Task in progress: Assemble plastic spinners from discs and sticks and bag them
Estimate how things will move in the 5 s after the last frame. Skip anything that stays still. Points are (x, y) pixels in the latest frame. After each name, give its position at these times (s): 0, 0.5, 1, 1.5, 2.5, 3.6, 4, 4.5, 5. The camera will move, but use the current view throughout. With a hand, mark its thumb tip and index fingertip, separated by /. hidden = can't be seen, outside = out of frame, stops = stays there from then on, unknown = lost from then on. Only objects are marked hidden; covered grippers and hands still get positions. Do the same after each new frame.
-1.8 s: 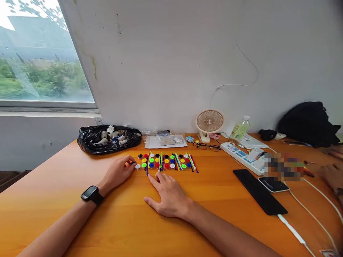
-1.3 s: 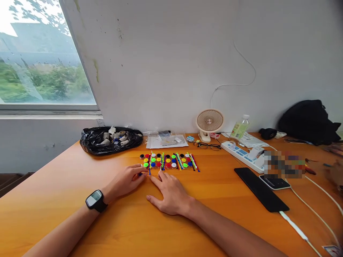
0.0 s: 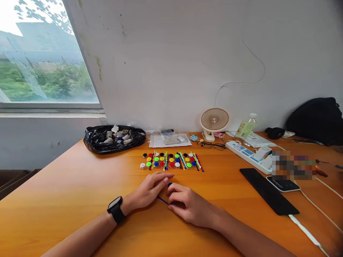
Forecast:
blue arrow stick: (163, 201) (172, 180) (171, 187) stops
left hand: (168, 180)/(174, 177) (169, 181)/(173, 172) (166, 189)/(167, 190) (168, 190)/(171, 189) (171, 194)/(175, 193) (147, 160)/(147, 161) (145, 163)/(148, 162) (153, 166)/(155, 161) (153, 164)/(155, 159)
right hand: (170, 207)/(169, 211) (176, 182)/(176, 183) (179, 189)/(177, 192) (180, 188)/(178, 192) (180, 187)/(178, 188) (183, 168)/(183, 180) (181, 172)/(181, 182) (179, 174)/(179, 185) (178, 176)/(178, 186)

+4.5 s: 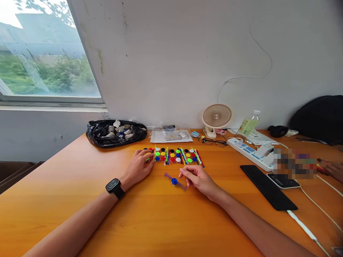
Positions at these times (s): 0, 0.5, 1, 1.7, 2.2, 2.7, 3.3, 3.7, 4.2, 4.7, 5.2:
blue arrow stick: (174, 181) (174, 181) (174, 181) (173, 180) (183, 180) (193, 177) (227, 172) stops
blue disc: (174, 182) (174, 182) (174, 182) (173, 181) (184, 180) (198, 178) (215, 175) (225, 173) stops
green arrow stick: hidden hidden hidden hidden (151, 158) (149, 156) (148, 154) (148, 152) (173, 183) stops
green disc: (148, 160) hidden hidden hidden (147, 161) (146, 159) (156, 168) (163, 174) (174, 185) stops
left hand: (154, 160)/(156, 156) (154, 159)/(156, 154) (154, 160)/(157, 154) (153, 159)/(156, 157) (153, 160)/(154, 162) (153, 156)/(155, 157) (148, 157)/(147, 155) (148, 154)/(148, 154) (177, 187)/(177, 185) stops
right hand: (179, 169)/(179, 179) (178, 170)/(179, 180) (179, 169)/(181, 179) (177, 182)/(172, 173) (181, 179)/(182, 183) (197, 178)/(194, 178) (205, 167)/(200, 166) (196, 169)/(194, 172) (175, 180)/(178, 182) stops

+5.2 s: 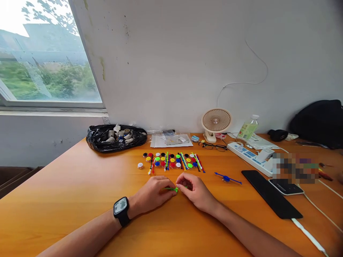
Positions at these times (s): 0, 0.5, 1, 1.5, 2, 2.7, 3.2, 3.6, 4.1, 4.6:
yellow arrow stick: hidden hidden hidden hidden hidden hidden hidden (146, 163) (146, 153) (149, 162)
left hand: (175, 192)/(177, 192) (176, 197)/(173, 195) (163, 175)/(166, 166) (144, 166)/(151, 159) (150, 170)/(154, 161) (148, 167)/(151, 165) (148, 165)/(151, 166) (147, 164)/(149, 166) (145, 156)/(144, 151) (148, 162)/(150, 162)
right hand: (176, 184)/(177, 187) (176, 185)/(177, 189) (188, 166)/(185, 178) (184, 172)/(186, 181) (181, 177)/(185, 186) (180, 178)/(185, 188) (180, 178)/(184, 189) (182, 176)/(186, 186) (182, 179)/(187, 188) (181, 181)/(185, 189)

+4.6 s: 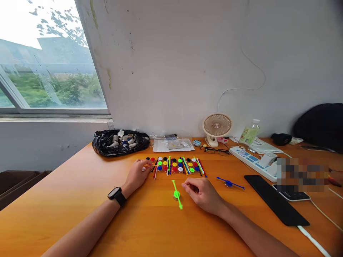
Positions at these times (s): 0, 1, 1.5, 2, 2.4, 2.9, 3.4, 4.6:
green arrow stick: (177, 194) (177, 194) (177, 195) (207, 186) (211, 184) (218, 182) stops
green disc: (177, 194) (177, 194) (177, 194) (191, 190) (203, 187) (218, 183) stops
yellow arrow stick: (152, 166) (161, 172) (162, 172) (181, 198) (181, 195) (180, 200) (174, 200) (180, 187)
left hand: (151, 166)/(153, 166) (162, 173)/(161, 176) (163, 174)/(162, 178) (179, 200)/(180, 200) (181, 199)/(184, 197) (176, 202)/(182, 195) (174, 189)/(176, 188) (174, 194)/(177, 193)
right hand: (184, 185)/(188, 193) (184, 190)/(178, 187) (190, 194)/(173, 193) (210, 185)/(208, 186) (200, 178)/(198, 180) (185, 201)/(184, 200) (186, 198)/(185, 200) (184, 182)/(183, 181)

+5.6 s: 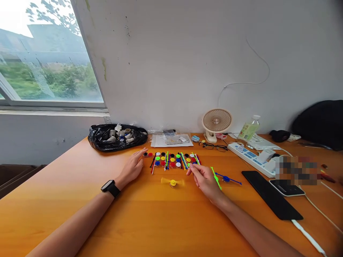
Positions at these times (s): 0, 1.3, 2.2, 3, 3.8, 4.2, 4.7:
left hand: (142, 158)/(148, 149) (152, 163)/(155, 160) (149, 158)/(150, 159) (147, 162)/(149, 163) (154, 163)/(156, 161) (155, 163)/(156, 163) (157, 166)/(159, 166)
right hand: (190, 164)/(189, 176) (181, 177)/(182, 188) (186, 176)/(191, 188) (186, 175)/(193, 185) (187, 172)/(185, 174) (185, 180)/(177, 178) (185, 188)/(169, 186)

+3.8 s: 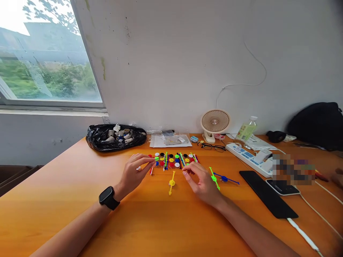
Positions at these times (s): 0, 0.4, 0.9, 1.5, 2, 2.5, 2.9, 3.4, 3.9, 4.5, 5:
yellow arrow stick: (172, 183) (172, 183) (172, 184) (195, 183) (215, 182) stops
yellow disc: (172, 183) (172, 183) (171, 184) (195, 183) (215, 182) stops
black arrow stick: (152, 161) (153, 163) (155, 165) (174, 185) (173, 187) (172, 184) stops
left hand: (153, 163)/(155, 162) (153, 164)/(155, 163) (155, 166)/(157, 166) (172, 188)/(175, 188) (171, 189)/(175, 189) (170, 189)/(175, 186) (169, 186)/(174, 185) (170, 188)/(175, 186) (170, 188)/(176, 178) (140, 162)/(144, 156) (147, 162)/(153, 159)
right hand: (185, 172)/(183, 174) (184, 180)/(175, 178) (183, 188)/(167, 186) (213, 177)/(210, 184) (180, 188)/(176, 185) (179, 184)/(178, 187) (180, 183)/(179, 189) (182, 184)/(180, 189) (180, 175)/(177, 174) (183, 171)/(181, 176) (181, 173)/(180, 180)

